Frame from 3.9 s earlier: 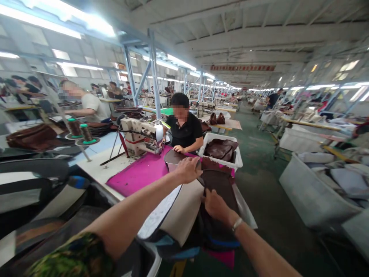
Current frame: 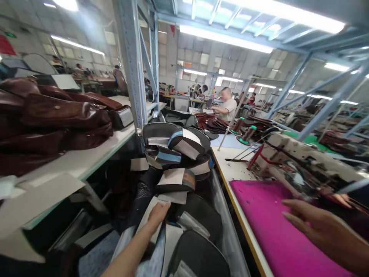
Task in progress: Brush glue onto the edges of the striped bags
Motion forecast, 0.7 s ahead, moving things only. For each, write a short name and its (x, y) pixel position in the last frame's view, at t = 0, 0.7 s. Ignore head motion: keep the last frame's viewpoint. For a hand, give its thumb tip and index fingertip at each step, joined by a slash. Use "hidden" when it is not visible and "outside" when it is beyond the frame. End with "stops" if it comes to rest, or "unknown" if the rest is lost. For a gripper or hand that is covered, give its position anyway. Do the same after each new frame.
black bag with beige side and gray pocket: (153, 222) (154, 209)
left hand: (170, 203)/(168, 206) (177, 179)/(178, 182)

